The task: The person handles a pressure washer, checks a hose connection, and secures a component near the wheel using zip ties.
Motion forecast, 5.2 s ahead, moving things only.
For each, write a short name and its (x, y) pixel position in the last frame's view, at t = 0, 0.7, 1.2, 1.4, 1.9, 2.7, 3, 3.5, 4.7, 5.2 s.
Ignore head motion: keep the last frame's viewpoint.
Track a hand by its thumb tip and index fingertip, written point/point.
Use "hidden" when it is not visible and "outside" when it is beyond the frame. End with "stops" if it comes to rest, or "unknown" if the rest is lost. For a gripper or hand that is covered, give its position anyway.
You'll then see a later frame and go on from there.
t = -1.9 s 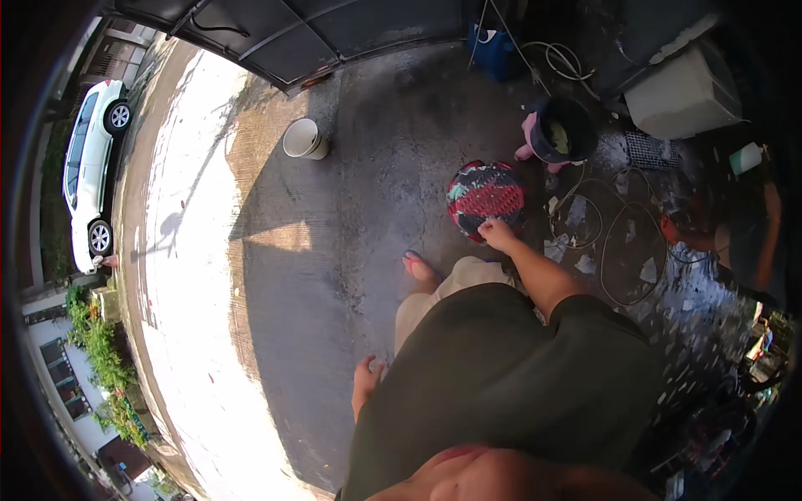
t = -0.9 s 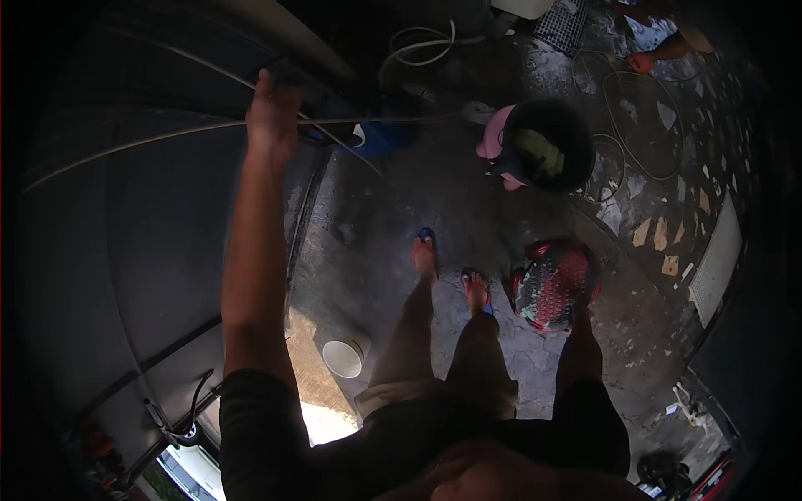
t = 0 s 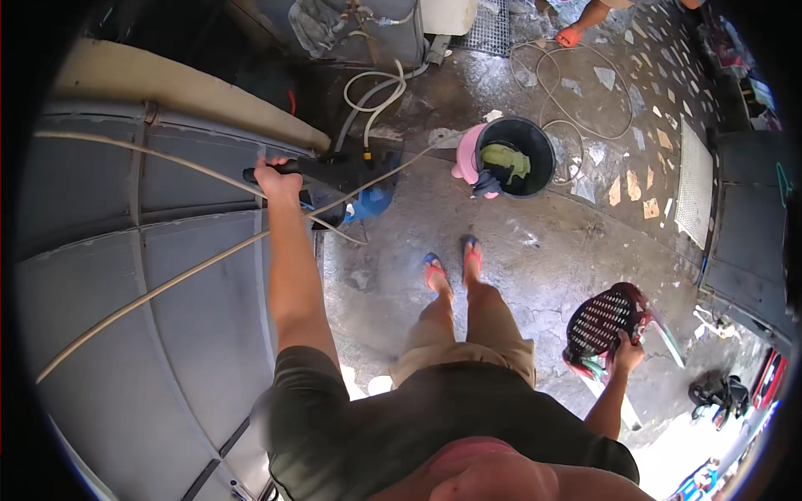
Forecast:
red and green mottled plastic stool: (605, 326) (614, 122) (523, 20) (515, 22) (469, 53) (401, 83) (388, 100) (387, 86) (399, 129) (396, 145)
blue and black pressure washer: (348, 185) (323, 102) (327, 48) (342, 28) (349, 13) outside outside outside outside outside
left hand: (261, 160)/(268, 163) (206, 80)/(216, 88) (217, 9)/(216, 23) (212, 1)/(208, 16) (152, 9)/(166, 6) unknown
right hand: (624, 329)/(625, 336) (670, 152)/(673, 161) (571, 24)/(584, 44) (548, 18)/(561, 36) (476, 50)/(494, 55) (430, 79)/(434, 79) (411, 102)/(412, 104) (395, 92)/(407, 99) (408, 144)/(418, 152) (413, 148)/(411, 159)

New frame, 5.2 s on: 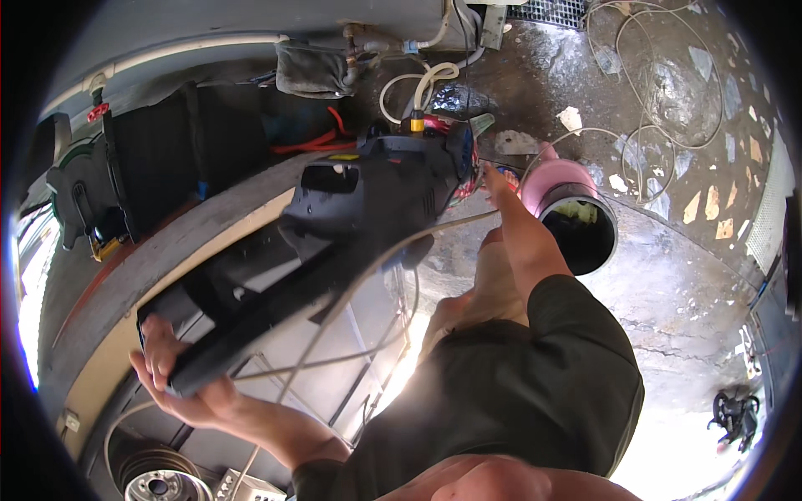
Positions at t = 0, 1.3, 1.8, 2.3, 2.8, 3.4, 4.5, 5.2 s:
red and green mottled plastic stool: (466, 157) (435, 154) stops
blue and black pressure washer: (370, 194) (345, 163) (350, 195) (353, 195) (368, 164) (314, 194) (359, 158) (345, 147)
left hand: (136, 352)/(148, 356) (388, 254)/(386, 246) (285, 163)/(294, 138) (273, 166)/(302, 135) (273, 180)/(288, 153) (277, 189)/(278, 168) (295, 124)/(295, 105) (296, 128)/(290, 112)
right hand: (485, 165)/(483, 171) (316, 89)/(351, 31) (320, 191)/(336, 174) (317, 204)/(341, 161) (290, 241)/(311, 209) (284, 256)/(301, 208) (297, 126)/(333, 56) (297, 133)/(342, 47)

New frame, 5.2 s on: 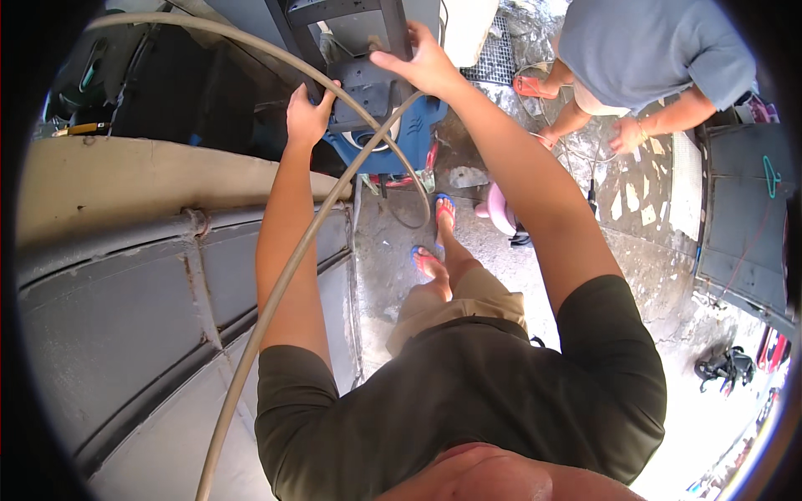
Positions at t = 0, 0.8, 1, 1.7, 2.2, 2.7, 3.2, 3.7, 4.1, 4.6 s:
blue and black pressure washer: (378, 106) (383, 144) (383, 144) (383, 144) (383, 144) (383, 144) (383, 144) (383, 144) (383, 144) hidden
translucent box with white lid and handle: hidden (595, 95) hidden hidden hidden hidden hidden hidden hidden outside
left hand: (341, 85)/(319, 89) (392, 315)/(382, 316) (472, 345)/(459, 339) (532, 380)/(521, 380) (558, 371)/(550, 372) (593, 358)/(582, 358) (588, 355)/(578, 356) (614, 257)/(603, 255) (627, 241)/(618, 242) (612, 71)/(609, 77)
right hand: (378, 60)/(409, 28) (575, 279)/(581, 271) (556, 233)/(574, 202) (615, 275)/(616, 258) (638, 248)/(634, 237) (653, 245)/(652, 243) (645, 247)/(641, 245) (682, 239)/(681, 241) (698, 167)/(695, 167) (689, 160)/(689, 163)

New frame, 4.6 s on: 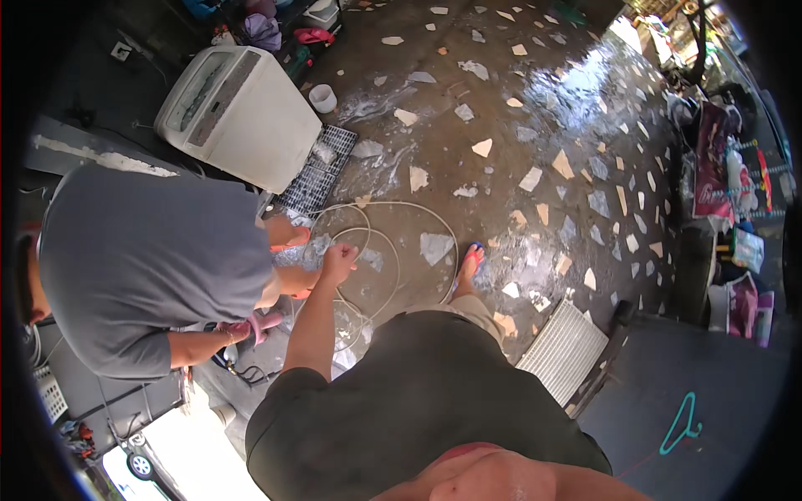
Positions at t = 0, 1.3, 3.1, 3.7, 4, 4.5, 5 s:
translucent box with white lid and handle: (322, 13) (322, 13) hidden (290, 3) (285, 2) (252, 27) (246, 25)
purple folding umbrella: (261, 28) (261, 28) (261, 28) (253, 40) (250, 46) (265, 44) (278, 21)
left hand: (356, 248)/(354, 255) (358, 56)/(356, 62) outside (266, 46)/(259, 35) (266, 54)/(260, 47) (282, 50)/(282, 46) (290, 27)/(291, 20)
right hand: (514, 379)/(512, 382) (432, 25)/(438, 28) outside outside outside (255, 22)/(256, 9) (314, 5)/(311, 5)

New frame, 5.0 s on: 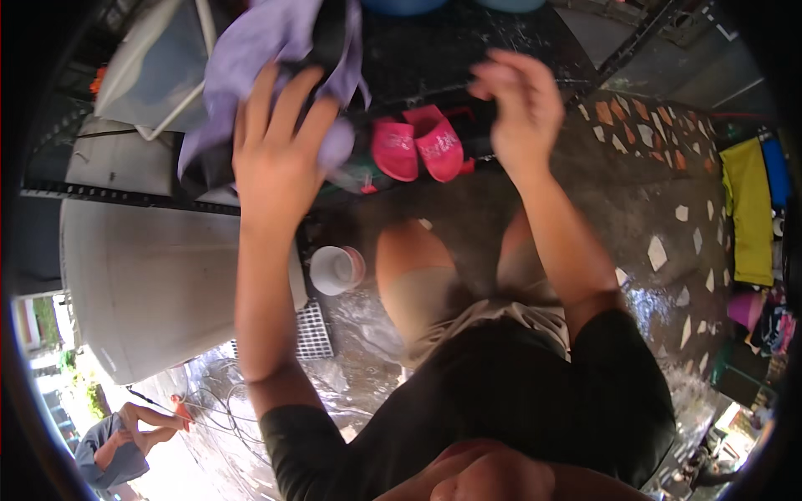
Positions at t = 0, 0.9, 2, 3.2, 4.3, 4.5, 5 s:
purple folding umbrella: (276, 81) (267, 110) stops
pink slide sandal: (395, 148) (393, 139) (423, 75) (414, 103) stops
pink slide sandal: (436, 143) (441, 147) (511, 73) (576, 71) stops
left hand: (314, 129)/(330, 105) (410, 156)/(425, 121) (439, 74)/(493, 37) (406, 143)/(397, 126) (480, 209)/(476, 211) (483, 201)/(469, 217) (485, 202)/(465, 217)
right hand: (492, 80)/(489, 65) (441, 150)/(440, 140) (545, 16)/(548, 16) (492, 76)/(485, 71) (491, 182)/(488, 177) (491, 184)/(489, 179) (493, 140)/(494, 127)

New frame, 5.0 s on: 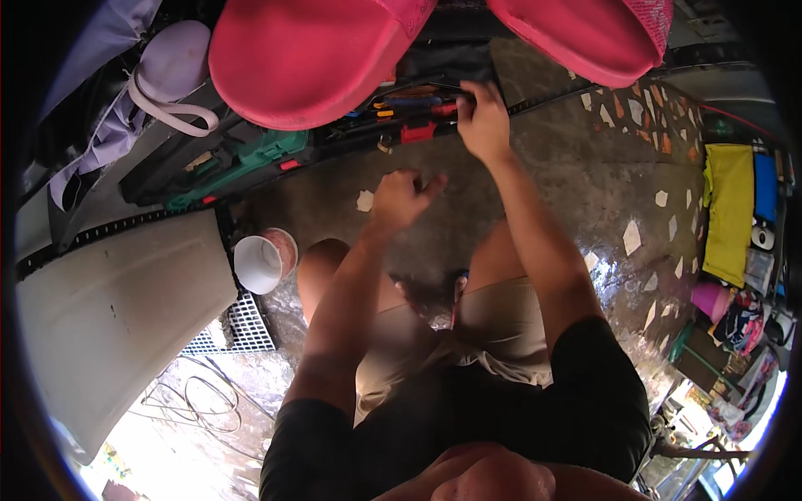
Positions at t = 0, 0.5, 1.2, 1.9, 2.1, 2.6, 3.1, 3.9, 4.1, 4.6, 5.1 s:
bundle of white zip ties: hidden hidden hidden hidden hidden (347, 121) (390, 167) outside outside outside outside
left hand: (444, 182)/(416, 199) (445, 183)/(424, 192) (454, 186)/(433, 192) (431, 156)/(420, 159) (417, 140)/(413, 141) (385, 127)/(336, 103) (410, 193)/(398, 180) outside outside outside outside
right hand: (459, 99)/(461, 83) (458, 34)/(461, 23) (430, 62)/(429, 54) (437, 24)/(444, 16) (438, 19)/(446, 13) (392, 116)/(392, 108) (443, 135)/(450, 138) outside outside outside outside

